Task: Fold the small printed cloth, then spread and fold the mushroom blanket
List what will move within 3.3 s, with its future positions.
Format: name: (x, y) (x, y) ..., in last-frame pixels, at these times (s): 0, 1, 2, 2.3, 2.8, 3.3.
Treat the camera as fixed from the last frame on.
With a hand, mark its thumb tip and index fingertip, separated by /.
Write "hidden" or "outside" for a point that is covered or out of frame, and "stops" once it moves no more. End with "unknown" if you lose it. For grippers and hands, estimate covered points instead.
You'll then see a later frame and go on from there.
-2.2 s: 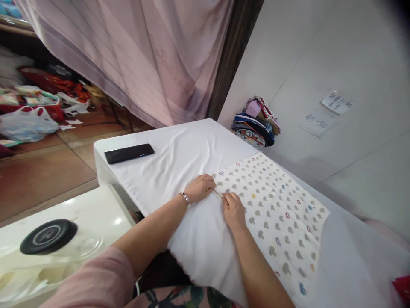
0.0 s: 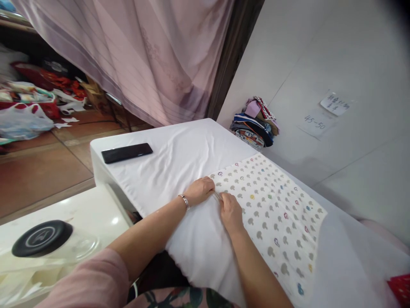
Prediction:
cream mushroom-print cloth: (270, 209) (271, 210) (278, 210) stops
left hand: (213, 190)/(214, 192) (210, 187)/(215, 189) (209, 189)/(214, 189) (224, 200)/(227, 201) (229, 210)/(230, 209) (230, 209)/(230, 211)
right hand: (224, 200)/(219, 196) (222, 201)/(217, 197) (252, 241)/(246, 238) (244, 226)/(241, 231) (241, 220)/(237, 222) (240, 222)/(236, 224)

